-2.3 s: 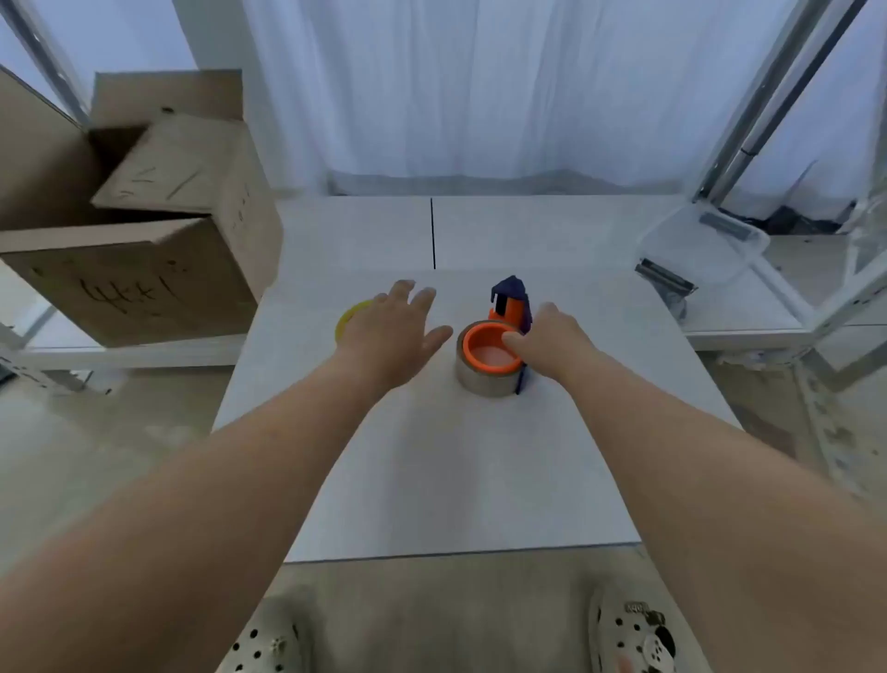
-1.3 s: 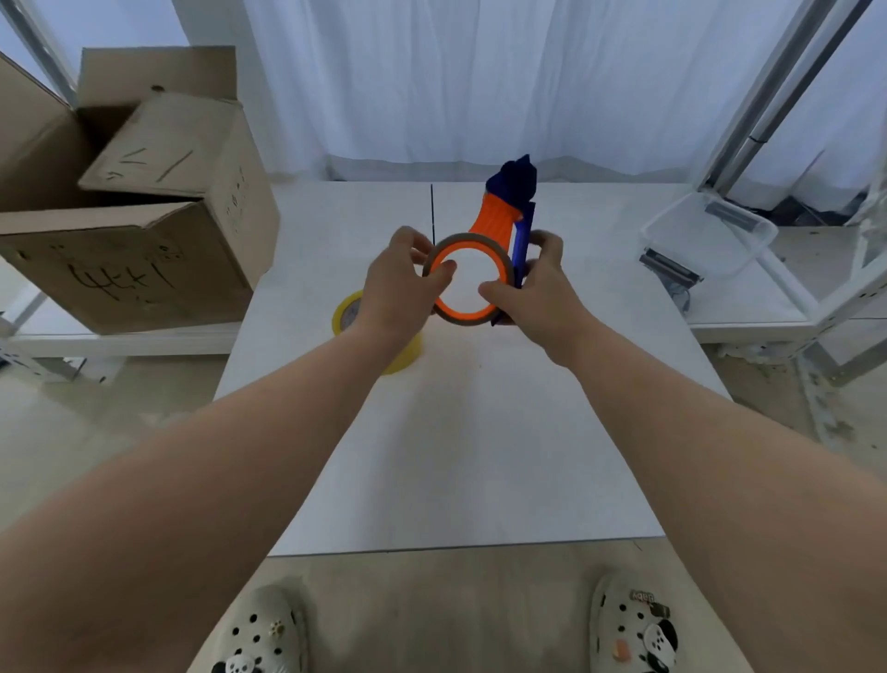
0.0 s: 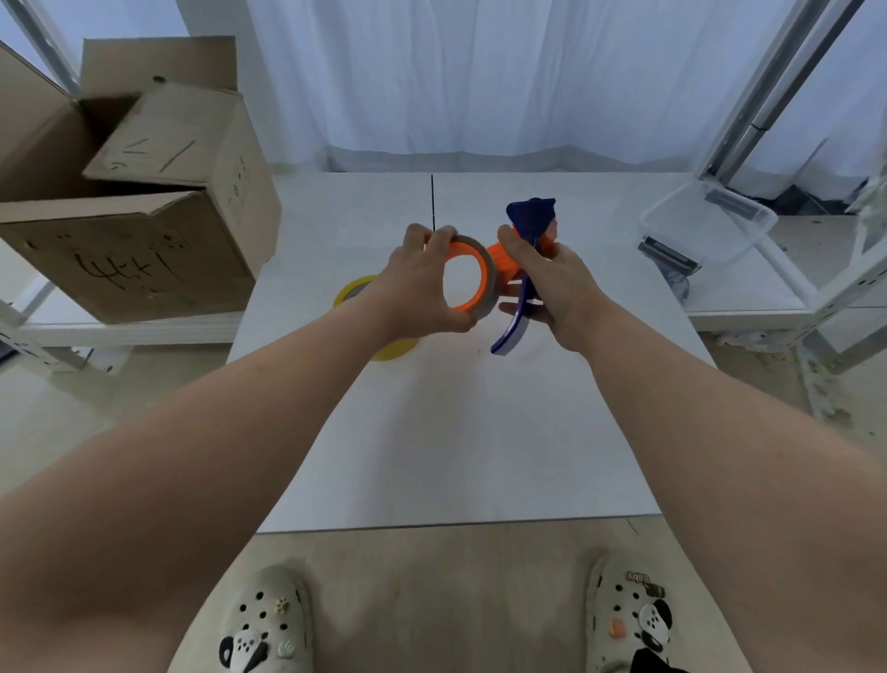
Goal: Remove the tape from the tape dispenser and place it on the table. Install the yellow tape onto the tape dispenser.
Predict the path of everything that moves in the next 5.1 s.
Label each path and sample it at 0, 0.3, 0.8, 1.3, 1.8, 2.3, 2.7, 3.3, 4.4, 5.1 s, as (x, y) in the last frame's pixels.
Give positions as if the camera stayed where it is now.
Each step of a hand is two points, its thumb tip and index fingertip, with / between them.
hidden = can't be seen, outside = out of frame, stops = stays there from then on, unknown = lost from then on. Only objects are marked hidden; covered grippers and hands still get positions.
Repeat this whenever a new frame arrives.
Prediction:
orange and blue tape dispenser: (510, 261) (501, 273) (541, 274) (587, 319) (551, 316) (488, 252) (477, 254) (487, 263) (509, 254) (505, 247)
thin grey-brown tape roll: (468, 279) (461, 290) (433, 245) (498, 294) (469, 303) stops
yellow tape roll: (374, 318) (374, 318) (374, 318) (374, 318) (374, 318) (374, 318) (374, 318) (374, 318) (411, 225) (432, 231)
left hand: (484, 323)/(457, 233) (477, 327)/(452, 235) (458, 272)/(412, 199) (503, 324)/(479, 252) (493, 292)/(482, 268) (437, 275)/(435, 277) (415, 244)/(408, 248) (437, 297)/(405, 269) (434, 261)/(426, 246) (437, 266)/(435, 245)
right hand: (499, 236)/(509, 243) (498, 244)/(517, 245) (552, 234)/(593, 232) (600, 267)/(608, 269) (556, 264)/(554, 287) (504, 191)/(506, 213) (460, 251)/(490, 235) (466, 270)/(509, 239) (489, 247)/(526, 238) (489, 236)/(521, 221)

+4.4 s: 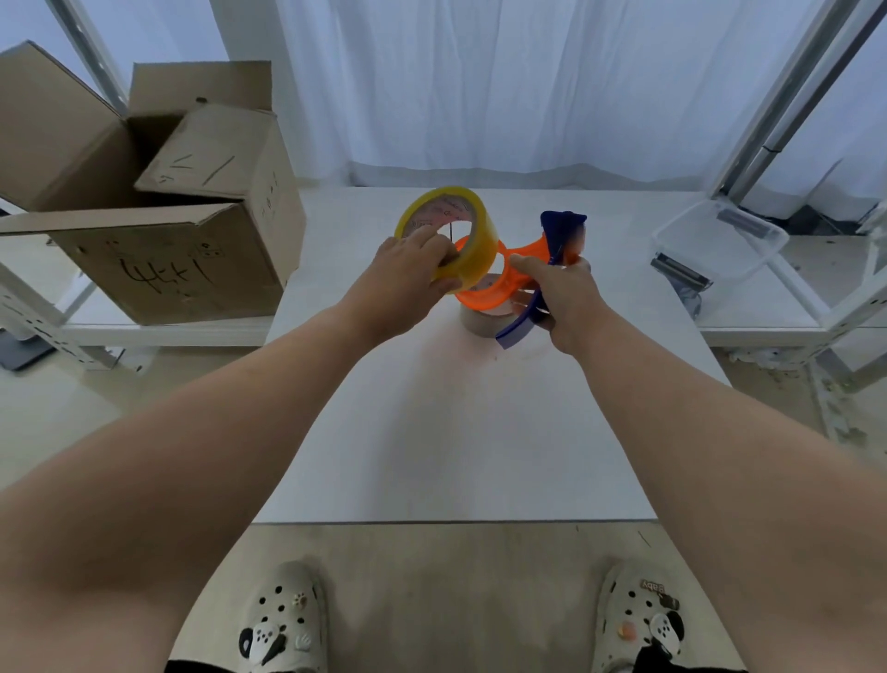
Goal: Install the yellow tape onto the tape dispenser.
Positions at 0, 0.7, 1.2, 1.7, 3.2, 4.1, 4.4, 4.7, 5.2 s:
orange and blue tape dispenser: (527, 266) (524, 260) (517, 247) (493, 264) (514, 228) (537, 230) (511, 227) (510, 227) (520, 248)
yellow tape roll: (446, 237) (465, 242) (466, 249) (478, 312) (490, 284) (502, 276) (492, 285) (482, 286) (487, 292)
left hand: (458, 271)/(450, 257) (461, 276)/(459, 256) (479, 280)/(463, 252) (457, 260)/(458, 298) (492, 235)/(495, 234) (491, 228)/(489, 228) (492, 224)/(477, 238) (487, 232)/(484, 235) (474, 266)/(485, 241)
right hand: (509, 260)/(543, 251) (509, 249)/(539, 236) (512, 232)/(527, 232) (509, 248)/(506, 241) (520, 227)/(512, 249) (558, 229)/(537, 242) (539, 225)/(531, 249) (531, 228)/(517, 253) (530, 249)/(521, 279)

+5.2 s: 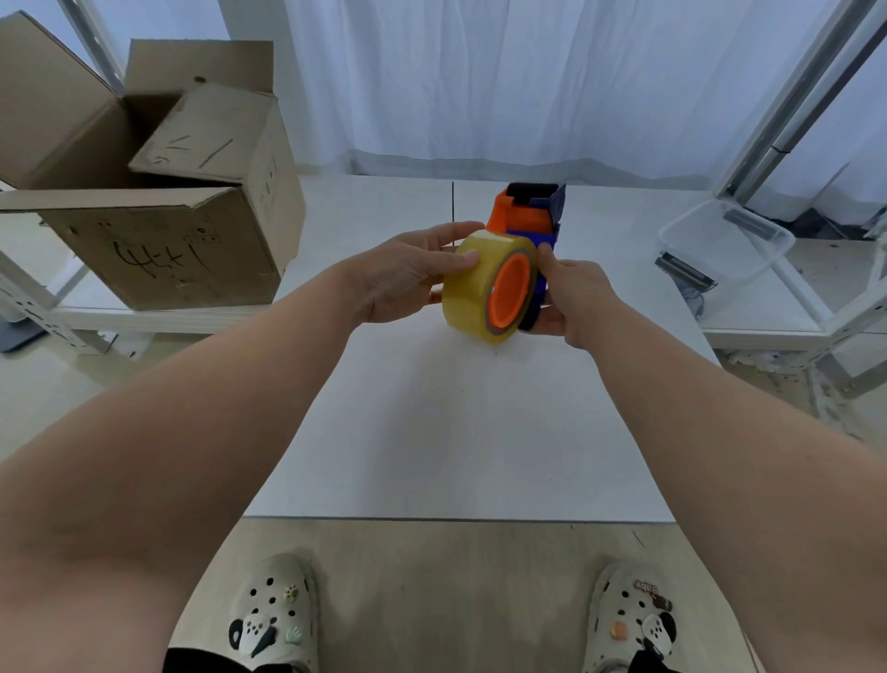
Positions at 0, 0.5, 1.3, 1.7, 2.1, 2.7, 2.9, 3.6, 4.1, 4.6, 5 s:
orange and blue tape dispenser: (525, 241) (497, 226) (494, 222) (517, 219) (522, 221) (519, 204) (521, 203) (519, 207) (515, 208) (521, 203) (520, 198)
yellow tape roll: (491, 286) (479, 284) (477, 281) (482, 274) (493, 275) (488, 264) (487, 262) (486, 267) (483, 267) (486, 263) (486, 260)
left hand: (478, 259)/(490, 234) (469, 226)/(454, 245) (469, 226)/(459, 241) (475, 216)/(465, 232) (490, 247)/(477, 223) (486, 248)/(455, 234) (490, 243)/(466, 211) (493, 242)/(468, 219) (489, 237)/(467, 209) (499, 237)/(465, 209) (508, 236)/(457, 228)
right hand: (536, 243)/(525, 274) (522, 223)/(512, 247) (520, 219)/(519, 255) (535, 222)/(520, 252) (545, 221)/(530, 247) (547, 213)/(536, 229) (546, 209)/(535, 222) (547, 212)/(532, 232) stops

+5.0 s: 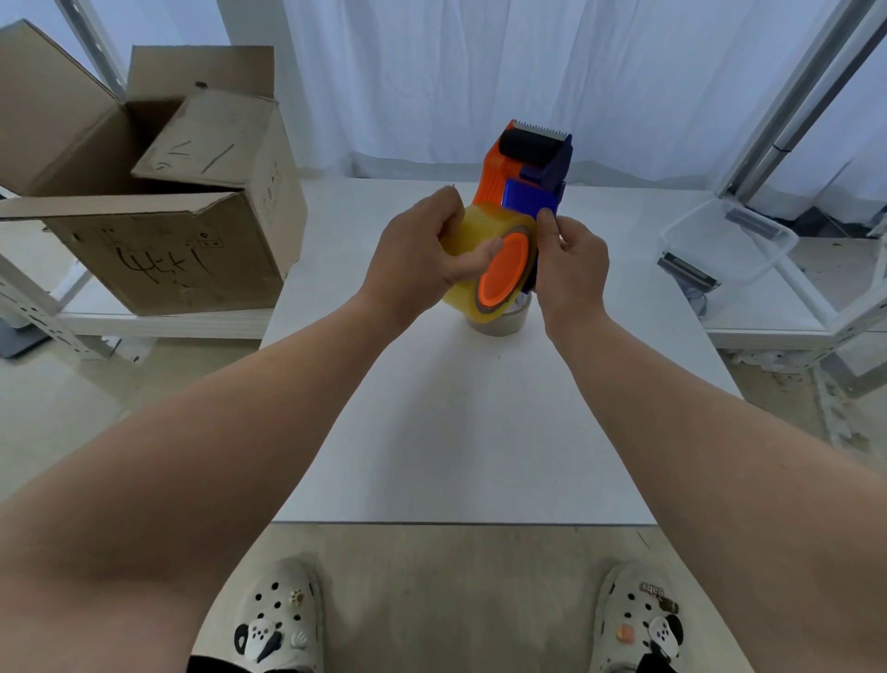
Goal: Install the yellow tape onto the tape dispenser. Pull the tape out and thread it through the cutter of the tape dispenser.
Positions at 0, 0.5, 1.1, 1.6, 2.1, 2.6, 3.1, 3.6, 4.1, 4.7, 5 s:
orange and blue tape dispenser: (523, 201) (520, 206) (523, 236) (507, 247) (524, 238) (507, 246) (496, 297) (485, 306) (489, 299) (487, 303) (485, 305)
yellow tape roll: (489, 264) (490, 268) (507, 292) (502, 301) (506, 294) (498, 300) (460, 342) stops
left hand: (511, 240)/(460, 232) (503, 240)/(454, 241) (465, 246)/(472, 244) (456, 273)/(452, 272) (461, 256)/(475, 244) (454, 265)/(452, 264) (445, 296)/(445, 297) (445, 302)/(442, 297) (447, 298)/(451, 286) (453, 282)/(455, 283) (449, 288)/(453, 288)
right hand: (547, 209)/(529, 235) (545, 213)/(526, 236) (558, 228)/(546, 245) (541, 236)/(529, 242) (558, 232)/(547, 247) (541, 237)/(535, 245) (487, 323)/(492, 278) (476, 302)/(472, 279) (481, 317)/(474, 302) (482, 310)/(469, 290) (482, 303)/(456, 284)

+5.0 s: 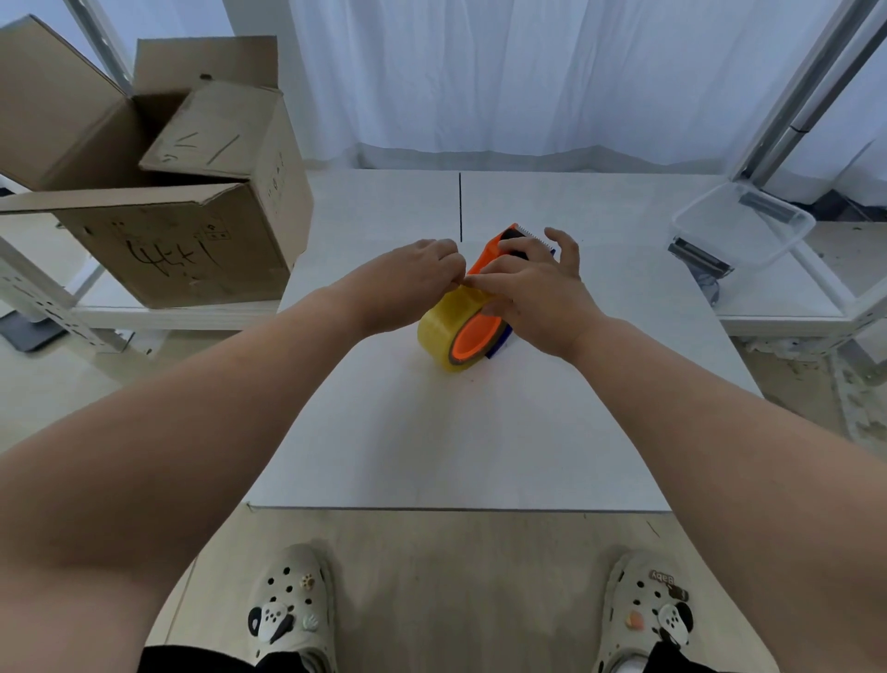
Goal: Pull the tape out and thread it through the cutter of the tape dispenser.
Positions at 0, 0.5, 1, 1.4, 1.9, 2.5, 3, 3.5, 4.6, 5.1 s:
orange and blue tape dispenser: (491, 291) (492, 292) (492, 292) (495, 291) (493, 292) (495, 297) (487, 303) (483, 318) (514, 293) (527, 250)
yellow tape roll: (460, 326) (461, 322) (462, 325) (464, 325) (462, 328) (461, 327) (457, 331) (459, 328) (458, 312) (464, 250)
left hand: (454, 275)/(458, 274) (453, 273)/(453, 276) (450, 283)/(452, 274) (465, 283)/(476, 275) (442, 295)/(455, 288) (462, 278)/(468, 275) (459, 294)/(453, 300) (441, 292)/(440, 293) (444, 296)/(444, 261) (444, 212)/(421, 195)
right hand: (488, 290)/(461, 271) (489, 289)/(466, 268) (486, 292)/(463, 271) (489, 296)/(476, 267) (466, 306)/(465, 279) (484, 299)/(475, 279) (470, 315)/(448, 279) (470, 311)/(451, 266) (532, 304)/(539, 265) (523, 210)/(579, 191)

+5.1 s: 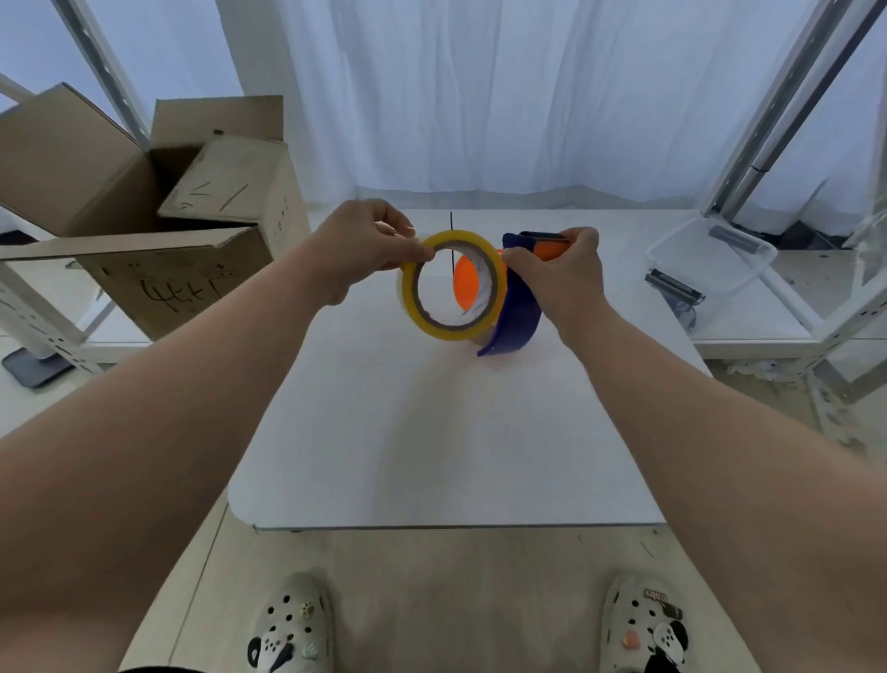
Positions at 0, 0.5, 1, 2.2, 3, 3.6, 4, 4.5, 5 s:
orange and blue tape dispenser: (510, 283) (491, 279) (489, 301) (477, 322) (486, 325) (473, 319) (473, 321) (489, 319) (487, 313)
yellow tape roll: (453, 284) (389, 321) (424, 334) (435, 341) (463, 357) (453, 347) stops
left hand: (435, 253)/(414, 238) (401, 271)/(377, 274) (434, 284)/(414, 280) (444, 291)/(440, 300) (457, 306)/(455, 311) (443, 298)/(438, 304) (445, 291)/(439, 296) (420, 282)/(412, 290) (457, 271)/(447, 272)
right hand: (505, 249)/(554, 232) (495, 243)/(538, 226) (483, 268)/(523, 248) (465, 344)/(489, 283) (472, 353)/(482, 290) (453, 349)/(471, 287) (457, 350)/(470, 287) (471, 347)/(482, 288) (472, 319)/(480, 270)

